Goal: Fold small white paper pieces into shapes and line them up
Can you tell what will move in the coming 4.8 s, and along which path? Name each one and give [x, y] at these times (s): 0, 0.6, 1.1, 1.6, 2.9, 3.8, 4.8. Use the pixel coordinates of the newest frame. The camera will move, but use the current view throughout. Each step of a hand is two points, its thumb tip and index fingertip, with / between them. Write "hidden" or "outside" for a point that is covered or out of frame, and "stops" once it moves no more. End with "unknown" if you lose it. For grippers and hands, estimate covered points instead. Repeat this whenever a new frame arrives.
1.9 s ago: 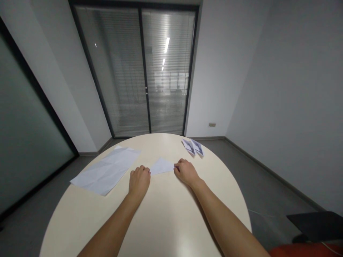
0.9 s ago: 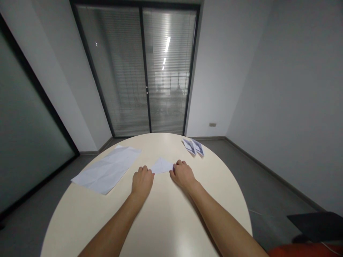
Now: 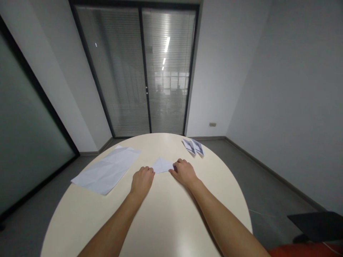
left hand: [153, 172]/[152, 174] [154, 172]/[152, 173] [153, 171]/[151, 173] [148, 172]/[150, 171] [156, 174]/[155, 157] [153, 173]/[157, 165] [161, 179]/[162, 171]
right hand: [170, 170]/[175, 170] [170, 168]/[175, 170] [173, 168]/[174, 168] [177, 165]/[173, 162] [168, 167]/[161, 163] [163, 178]/[157, 173] [164, 183]/[163, 167]

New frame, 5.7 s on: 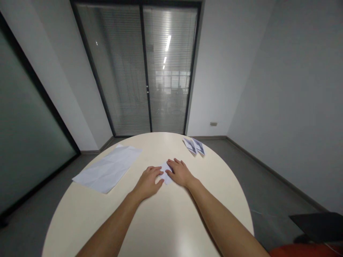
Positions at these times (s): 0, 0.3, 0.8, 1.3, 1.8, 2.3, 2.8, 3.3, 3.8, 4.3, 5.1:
left hand: [162, 179]/[164, 174] [162, 179]/[164, 173] [162, 177]/[163, 173] [160, 176]/[163, 173] [160, 179]/[164, 176] [162, 179]/[165, 177] [160, 176]/[164, 176] [158, 172]/[160, 173] [156, 170]/[159, 170] [154, 172]/[156, 168] [158, 173]/[163, 169]
right hand: [167, 172]/[166, 162] [164, 178]/[167, 163] [164, 185]/[166, 163] [173, 169]/[171, 161] [171, 174]/[168, 174] [167, 180]/[167, 176] [168, 180]/[167, 177] [170, 171]/[170, 173] [171, 168]/[166, 166] [171, 169]/[165, 165] [161, 178]/[161, 165]

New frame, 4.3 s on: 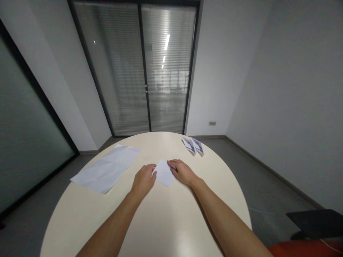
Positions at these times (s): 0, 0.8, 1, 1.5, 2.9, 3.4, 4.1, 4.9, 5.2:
small folded white paper: [163, 173] [164, 172] [163, 174] [161, 175] [161, 175] [160, 174] [159, 168] [163, 167] [163, 166]
left hand: [154, 172]/[156, 167] [158, 172]/[163, 169] [158, 173]/[162, 170] [158, 172]/[158, 170] [162, 180]/[162, 174] [161, 180]/[161, 174] [160, 176]/[163, 176] [157, 169]/[160, 169] [153, 168]/[155, 168]
right hand: [172, 169]/[165, 164] [162, 178]/[161, 165] [166, 173]/[165, 164] [166, 173]/[164, 174] [169, 172]/[164, 166] [167, 173]/[163, 166] [168, 171]/[164, 172] [170, 168]/[169, 168] [170, 165]/[170, 166]

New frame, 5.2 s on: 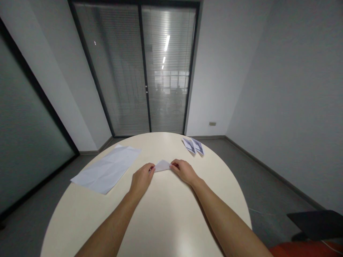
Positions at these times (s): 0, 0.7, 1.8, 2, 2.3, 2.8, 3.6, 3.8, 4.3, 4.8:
small folded white paper: [163, 166] [162, 161] [162, 173] [162, 174] [163, 175] [163, 174] [162, 169] stops
left hand: [154, 168]/[155, 168] [151, 165]/[153, 161] [153, 173]/[156, 166] [153, 173]/[157, 170] [155, 176]/[161, 176] [159, 186]/[160, 179] [159, 175]/[161, 176] [158, 173]/[161, 176] [156, 172]/[159, 169] [154, 173]/[159, 165]
right hand: [171, 166]/[171, 167] [172, 162]/[169, 161] [172, 168]/[170, 169] [173, 169]/[168, 167] [173, 171]/[166, 172] [172, 177]/[167, 174] [169, 172]/[168, 174] [170, 171]/[168, 174] [171, 168]/[171, 171] [172, 168]/[168, 168]

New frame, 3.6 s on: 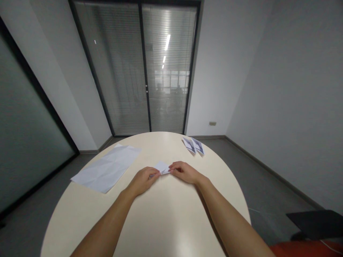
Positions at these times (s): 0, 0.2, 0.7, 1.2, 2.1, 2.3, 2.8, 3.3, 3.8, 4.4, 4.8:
left hand: [160, 174]/[162, 175] [159, 172]/[161, 176] [157, 171]/[160, 168] [155, 172]/[160, 164] [160, 177]/[164, 171] [160, 176]/[164, 172] [160, 176]/[164, 172] [159, 176]/[163, 172] [160, 175]/[164, 171] stops

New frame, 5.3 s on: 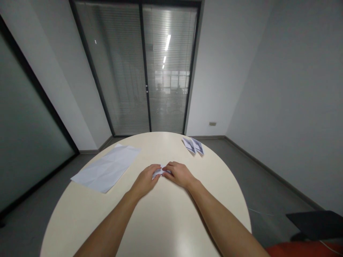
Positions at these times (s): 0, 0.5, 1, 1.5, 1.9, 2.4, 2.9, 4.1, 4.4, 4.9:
left hand: [158, 174]/[162, 168] [155, 169]/[151, 157] [153, 168]/[156, 162] [156, 175]/[162, 173] [157, 174]/[160, 170] [159, 176]/[162, 171] [159, 176]/[161, 171] [160, 180]/[159, 177] [160, 180]/[159, 175] [160, 180]/[158, 165]
right hand: [163, 173]/[163, 171] [165, 168]/[161, 166] [167, 167]/[162, 164] [167, 168]/[164, 167] [165, 174]/[164, 167] [164, 175]/[162, 172] [164, 178]/[161, 177] [164, 178]/[159, 169] [164, 179]/[163, 165] [163, 179]/[163, 166]

